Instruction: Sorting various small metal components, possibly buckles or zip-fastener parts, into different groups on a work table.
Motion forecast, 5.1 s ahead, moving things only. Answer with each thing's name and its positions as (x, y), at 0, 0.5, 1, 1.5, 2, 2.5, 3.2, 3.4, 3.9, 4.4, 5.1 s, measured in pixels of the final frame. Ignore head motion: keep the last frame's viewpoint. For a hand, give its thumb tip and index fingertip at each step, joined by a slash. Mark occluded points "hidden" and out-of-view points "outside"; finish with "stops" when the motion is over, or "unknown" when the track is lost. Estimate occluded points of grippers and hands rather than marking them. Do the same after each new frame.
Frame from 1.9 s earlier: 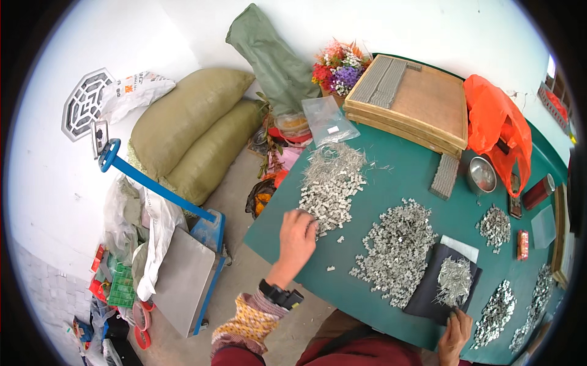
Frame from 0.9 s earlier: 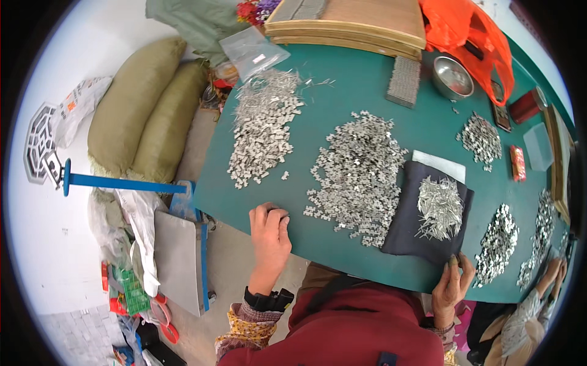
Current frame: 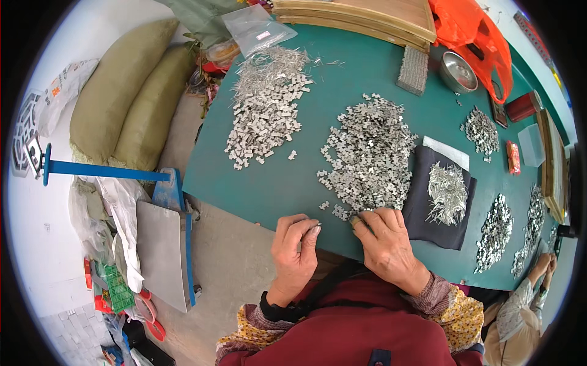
small metal watch-band link strip: (317, 224) (303, 221) (301, 215) (301, 217) (298, 217) hidden hidden hidden (379, 223) (402, 237) (388, 238)
small silver metal link: hidden hidden (344, 212) (327, 212) hidden hidden hidden hidden hidden (407, 230) (391, 237)
left hand: (315, 228)/(314, 223) (307, 225)/(308, 218) (303, 218)/(303, 214) (309, 220)/(306, 214) (306, 220)/(306, 214) (293, 217)/(293, 208) (334, 210)/(339, 197) (338, 210)/(340, 194) (386, 232)/(386, 214) (408, 243)/(407, 231) (391, 246)/(392, 237)
right hand: (367, 239)/(358, 221) (338, 222)/(328, 205) (374, 219)/(364, 203) (340, 224)/(330, 208) (327, 227)/(329, 220) (325, 229)/(336, 220) (409, 232)/(417, 223) (408, 235)/(415, 226) (434, 227)/(441, 222) (419, 234)/(422, 229) (400, 245)/(402, 236)

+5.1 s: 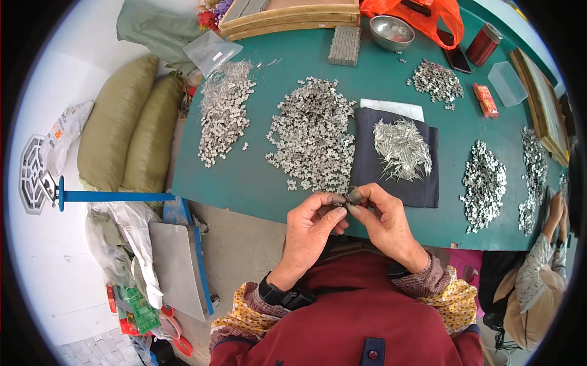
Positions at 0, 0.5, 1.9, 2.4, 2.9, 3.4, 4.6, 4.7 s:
small metal watch-band link strip: (338, 203) (334, 205) (329, 190) (322, 172) (325, 170) (328, 171) (319, 166) (318, 166)
left hand: (343, 210)/(343, 201) (339, 211)/(340, 195) (334, 193)/(336, 188) (322, 175)/(324, 171) (323, 176)/(322, 167) (328, 175)/(328, 166) (315, 168)/(317, 163) (314, 167)/(316, 163)
right hand: (354, 208)/(353, 198) (351, 207)/(350, 199) (343, 189)/(342, 181) (338, 171)/(339, 165) (339, 169)/(340, 164) (341, 173)/(341, 168) (337, 168)/(337, 164) (337, 166)/(336, 162)

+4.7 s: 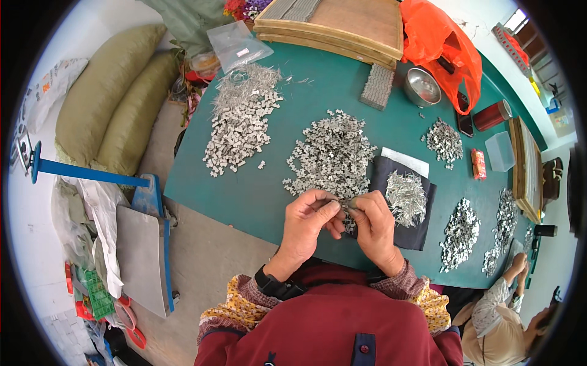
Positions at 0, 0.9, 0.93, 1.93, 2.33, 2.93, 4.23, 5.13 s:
small metal watch-band link strip: (338, 204) (337, 208) (337, 208) (342, 205) (346, 208) (345, 208) (346, 212) (287, 202)
left hand: (335, 205)/(337, 201) (338, 212)/(339, 204) (338, 212)/(339, 204) (343, 209)/(343, 201) (345, 212)/(346, 204) (346, 212)/(348, 206) (344, 216)/(347, 212) (295, 206)/(299, 203)
right hand: (354, 207)/(355, 204) (351, 212)/(353, 207) (351, 211)/(353, 207) (353, 208)/(355, 205) (355, 210)/(357, 207) (357, 209)/(358, 205) (358, 214)/(359, 210) (341, 207)/(340, 201)

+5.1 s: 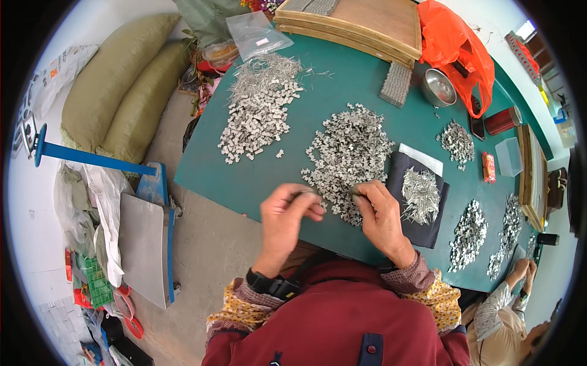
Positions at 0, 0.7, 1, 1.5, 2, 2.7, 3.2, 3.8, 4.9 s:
small metal watch-band link strip: (305, 192) (277, 203) (291, 202) (326, 198) (334, 196) (341, 201) (292, 195) (293, 206) (319, 201)
left hand: (313, 196)/(317, 194) (280, 205)/(282, 199) (295, 204)/(298, 200) (331, 203)/(333, 198) (340, 201)/(342, 196) (343, 205)/(344, 200) (298, 198)/(301, 195) (298, 207)/(302, 202) (323, 205)/(326, 200)
right hand: (359, 200)/(358, 194) (330, 213)/(329, 209) (336, 203)/(335, 199) (341, 199)/(340, 196) (351, 195)/(351, 192) (353, 204)/(354, 200) (344, 201)/(344, 195) (327, 201)/(324, 195) (335, 204)/(337, 200)

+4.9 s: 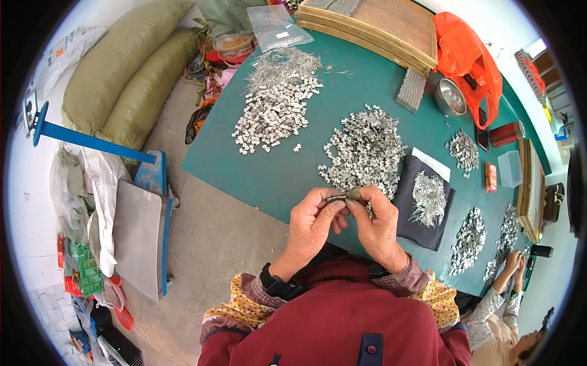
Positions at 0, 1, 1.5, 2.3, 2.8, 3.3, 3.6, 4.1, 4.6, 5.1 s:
small metal watch-band link strip: (336, 198) (329, 198) (313, 198) (303, 200) (290, 203) (313, 210) (334, 205) (371, 208) (396, 209) (374, 202)
left hand: (340, 202)/(342, 197) (334, 202)/(338, 198) (316, 200)/(321, 198) (309, 201)/(313, 200) (295, 204)/(300, 201) (318, 211)/(321, 209) (340, 209)/(343, 206) (375, 211)/(377, 210) (398, 213)/(400, 210) (380, 206)/(380, 201)
right hand: (350, 202)/(354, 197) (358, 202)/(356, 195) (368, 221)/(370, 217) (340, 204)/(336, 199) (323, 206)/(332, 203) (335, 212)/(335, 202) (355, 210)/(357, 201) (385, 213)/(390, 207) (408, 215)/(414, 209) (420, 223)/(424, 215)

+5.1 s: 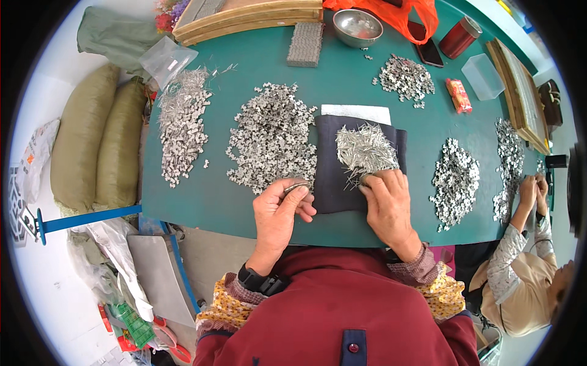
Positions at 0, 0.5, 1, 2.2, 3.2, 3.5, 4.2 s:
small metal watch-band link strip: (295, 186) (300, 189) (336, 182) (353, 182) (354, 187) stops
thin metal pin: hidden hidden (364, 172) (370, 177) (364, 184) (364, 185) hidden
left hand: (302, 188)/(305, 182) (304, 191)/(307, 186) (342, 187)/(345, 183) (355, 187)/(359, 186) (355, 191)/(360, 187) (356, 192)/(360, 189) (351, 196)/(355, 194)
right hand: (369, 187)/(367, 178) (354, 189)/(351, 183) (369, 174)/(368, 169) (377, 177)/(376, 171) (372, 189)/(371, 176) (372, 189)/(370, 177) (364, 195)/(363, 185)

